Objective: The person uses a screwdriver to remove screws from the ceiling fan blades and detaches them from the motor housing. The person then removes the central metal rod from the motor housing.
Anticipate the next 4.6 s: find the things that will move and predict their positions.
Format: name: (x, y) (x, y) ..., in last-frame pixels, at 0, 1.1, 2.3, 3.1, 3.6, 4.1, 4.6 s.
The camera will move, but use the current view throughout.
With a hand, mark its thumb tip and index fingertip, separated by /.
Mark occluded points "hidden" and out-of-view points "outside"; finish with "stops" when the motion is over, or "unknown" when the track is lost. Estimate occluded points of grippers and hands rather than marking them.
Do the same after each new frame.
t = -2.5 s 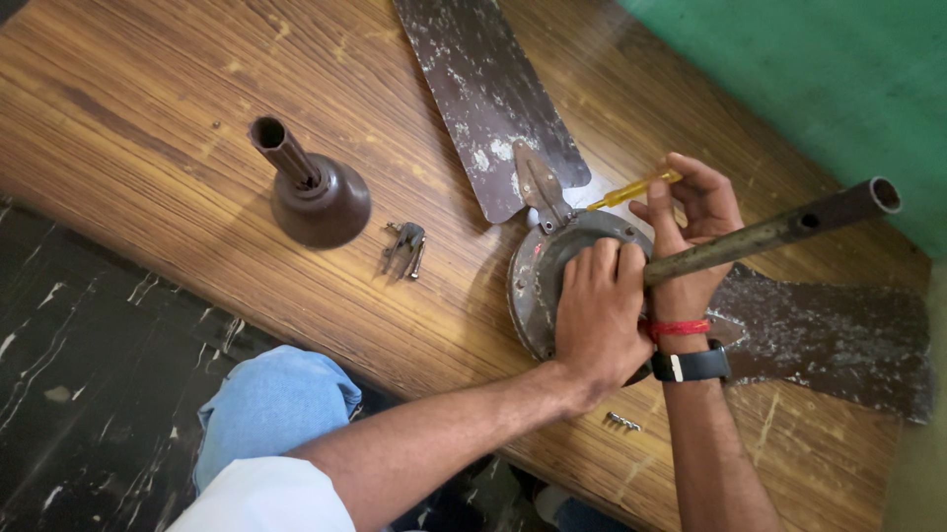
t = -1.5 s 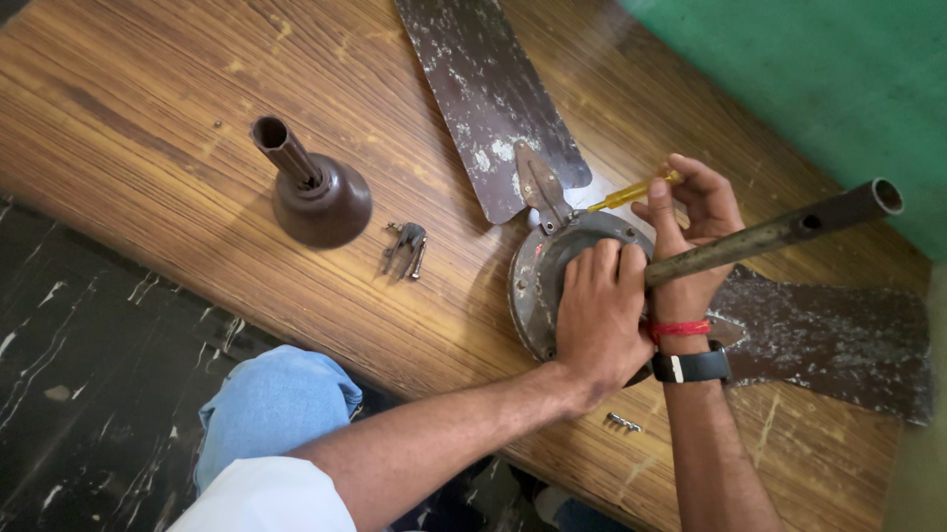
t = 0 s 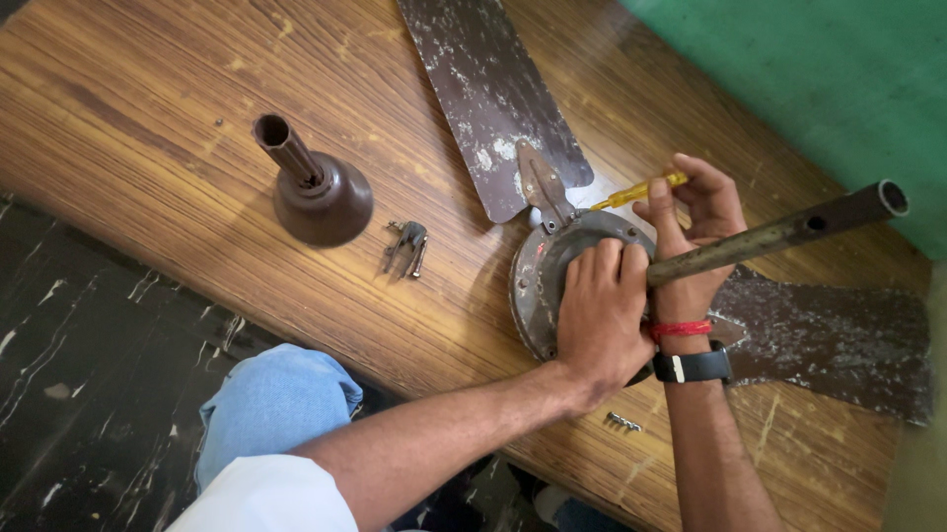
yellow screwdriver: (632, 194) (633, 192) hidden (624, 170) (781, 352) (695, 443) (687, 432)
round motor housing with metal rod: (584, 288) (585, 287) (595, 285) (593, 282) (599, 282) (609, 293) (602, 285)
small metal screw: (574, 216) (573, 216) hidden hidden hidden (660, 426) (658, 417)
left hand: (641, 315)/(641, 269) (642, 318)/(638, 271) (635, 331)/(656, 292) (639, 322)/(657, 286) (657, 339)/(674, 278) (690, 361)/(684, 272) (675, 353)/(673, 259)
right hand: (655, 178)/(677, 158) (662, 185)/(682, 155) (591, 196)/(592, 185) (602, 185)/(614, 176) (743, 335)/(748, 332) (670, 438)/(669, 422) (665, 434)/(666, 406)

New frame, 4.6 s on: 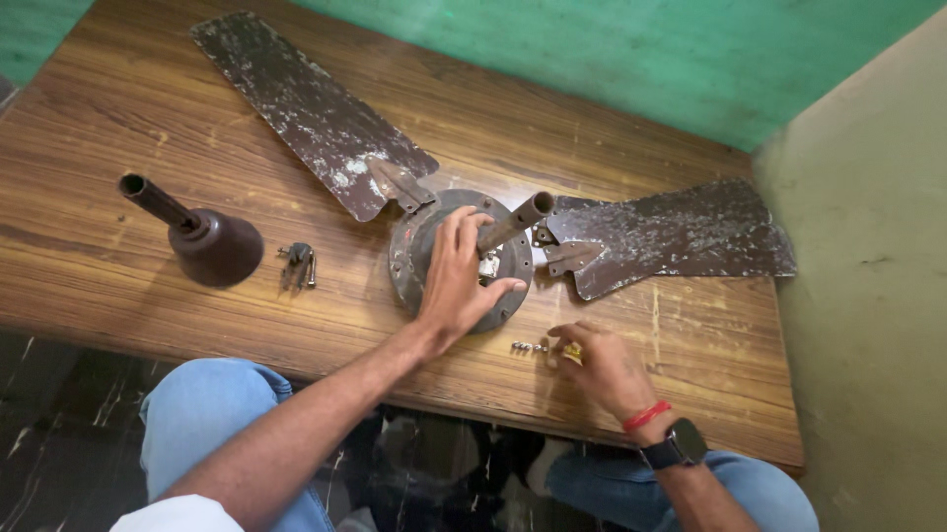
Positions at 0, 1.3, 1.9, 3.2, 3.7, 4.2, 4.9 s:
yellow screwdriver: (571, 352) (578, 349) (574, 352) (551, 355) (553, 353) (538, 358) (547, 369)
worn brown fan blade: (312, 115) (312, 115) (306, 116) outside (702, 24) (749, 222) (689, 239)
left hand: (525, 289)/(487, 217) (359, 178)/(355, 182) (352, 202)/(348, 201) (447, 71)/(452, 36) (608, 47)/outside (618, 255)/(620, 242) (620, 284)/(613, 262)
right hand: (554, 360)/(550, 338) (552, 346)/(556, 326) (548, 345)/(551, 326) (526, 352)/(527, 320) (527, 346)/(529, 310) (526, 357)/(527, 336) (536, 371)/(533, 350)

